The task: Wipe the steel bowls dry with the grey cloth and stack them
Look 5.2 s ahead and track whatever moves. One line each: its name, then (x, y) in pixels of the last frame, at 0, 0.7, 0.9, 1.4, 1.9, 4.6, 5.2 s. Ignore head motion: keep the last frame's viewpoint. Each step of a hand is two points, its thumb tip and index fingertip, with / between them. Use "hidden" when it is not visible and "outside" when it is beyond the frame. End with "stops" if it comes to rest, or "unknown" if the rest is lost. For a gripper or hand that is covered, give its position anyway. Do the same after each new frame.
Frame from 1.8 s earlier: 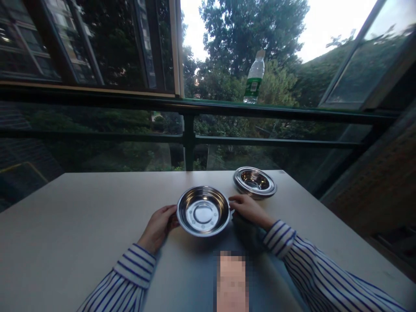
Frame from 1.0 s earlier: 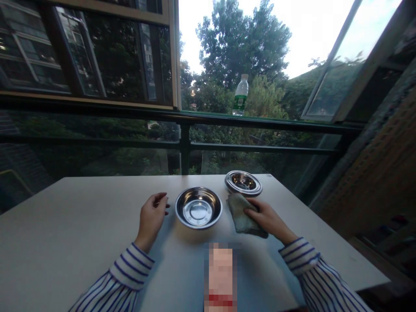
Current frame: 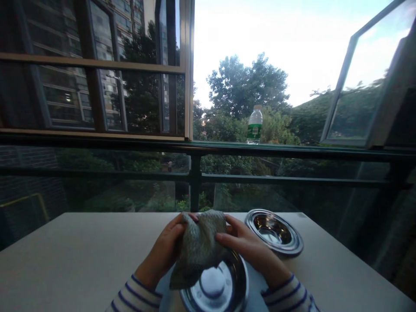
steel bowl: (216, 282) (216, 282) (216, 282) (216, 282) (216, 282) (210, 278) (207, 275)
grey cloth: (200, 245) (205, 235) (207, 240) (212, 236) (210, 249) (211, 306) (196, 307)
left hand: (190, 222)/(196, 219) (190, 216)/(198, 215) (197, 221)/(197, 212) (207, 237)/(204, 216) (206, 226)/(206, 220) (172, 263)/(185, 256) (169, 260)/(181, 263)
right hand: (216, 235)/(210, 219) (230, 242)/(218, 250) (236, 246)/(216, 246) (218, 236)/(214, 230) (217, 228)/(219, 226) outside outside

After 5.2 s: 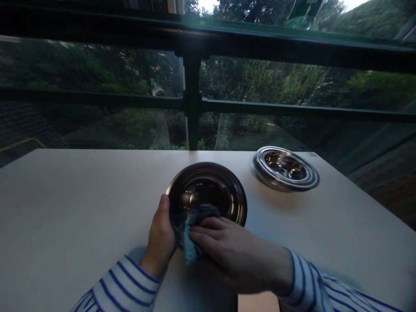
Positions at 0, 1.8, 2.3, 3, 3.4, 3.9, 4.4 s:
grey cloth: (196, 227) (208, 227) (212, 229) (211, 227) (214, 228) (203, 228) (206, 229)
right hand: (205, 264)/(189, 244) (211, 262)/(199, 250) (215, 263)/(197, 248) (213, 261)/(198, 247) (217, 262)/(198, 247) (213, 266)/(195, 245) (214, 262)/(200, 248)

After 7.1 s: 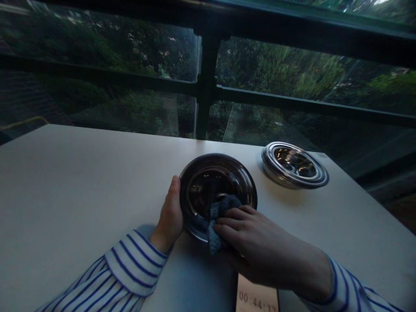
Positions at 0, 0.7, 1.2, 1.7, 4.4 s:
grey cloth: (221, 217) (204, 216) (203, 215) (206, 217) (216, 216)
right hand: (223, 253)/(215, 242) (205, 259)/(195, 229) (201, 259)/(193, 227) (204, 256)/(199, 234) (216, 249)/(206, 233)

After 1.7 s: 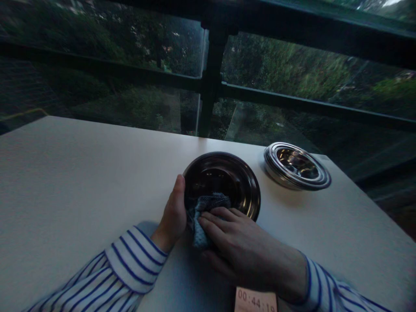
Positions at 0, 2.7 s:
grey cloth: (206, 215) (216, 214)
right hand: (204, 254)/(199, 232) (216, 247)/(206, 231)

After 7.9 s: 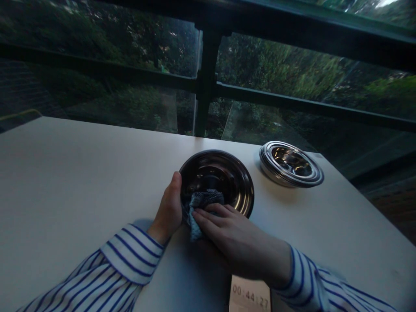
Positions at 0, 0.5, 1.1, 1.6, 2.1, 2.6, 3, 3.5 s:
grey cloth: (202, 211) (207, 211) (202, 206) (204, 208) (211, 210) (210, 210) stops
right hand: (208, 242)/(195, 224) (209, 245)/(199, 230) (207, 235)/(194, 217) (208, 239)/(196, 215) (211, 242)/(200, 227) (211, 243)/(199, 223) (214, 243)/(201, 228) (211, 242)/(201, 229)

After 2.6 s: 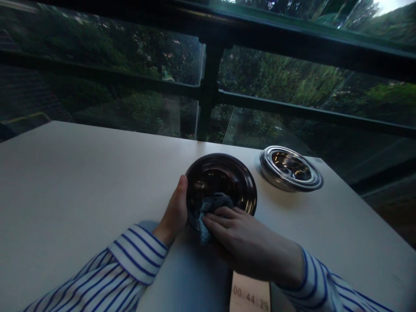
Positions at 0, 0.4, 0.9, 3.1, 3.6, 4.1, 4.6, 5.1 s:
grey cloth: (211, 212) (211, 213) (208, 213) (218, 216) (203, 214) (204, 215) (219, 216) (207, 218)
right hand: (212, 245)/(199, 225) (214, 245)/(202, 231) (212, 244)/(201, 231) (212, 247)/(201, 230) (208, 248)/(195, 225) (210, 248)/(197, 227) (217, 250)/(205, 236) (214, 253)/(198, 234)

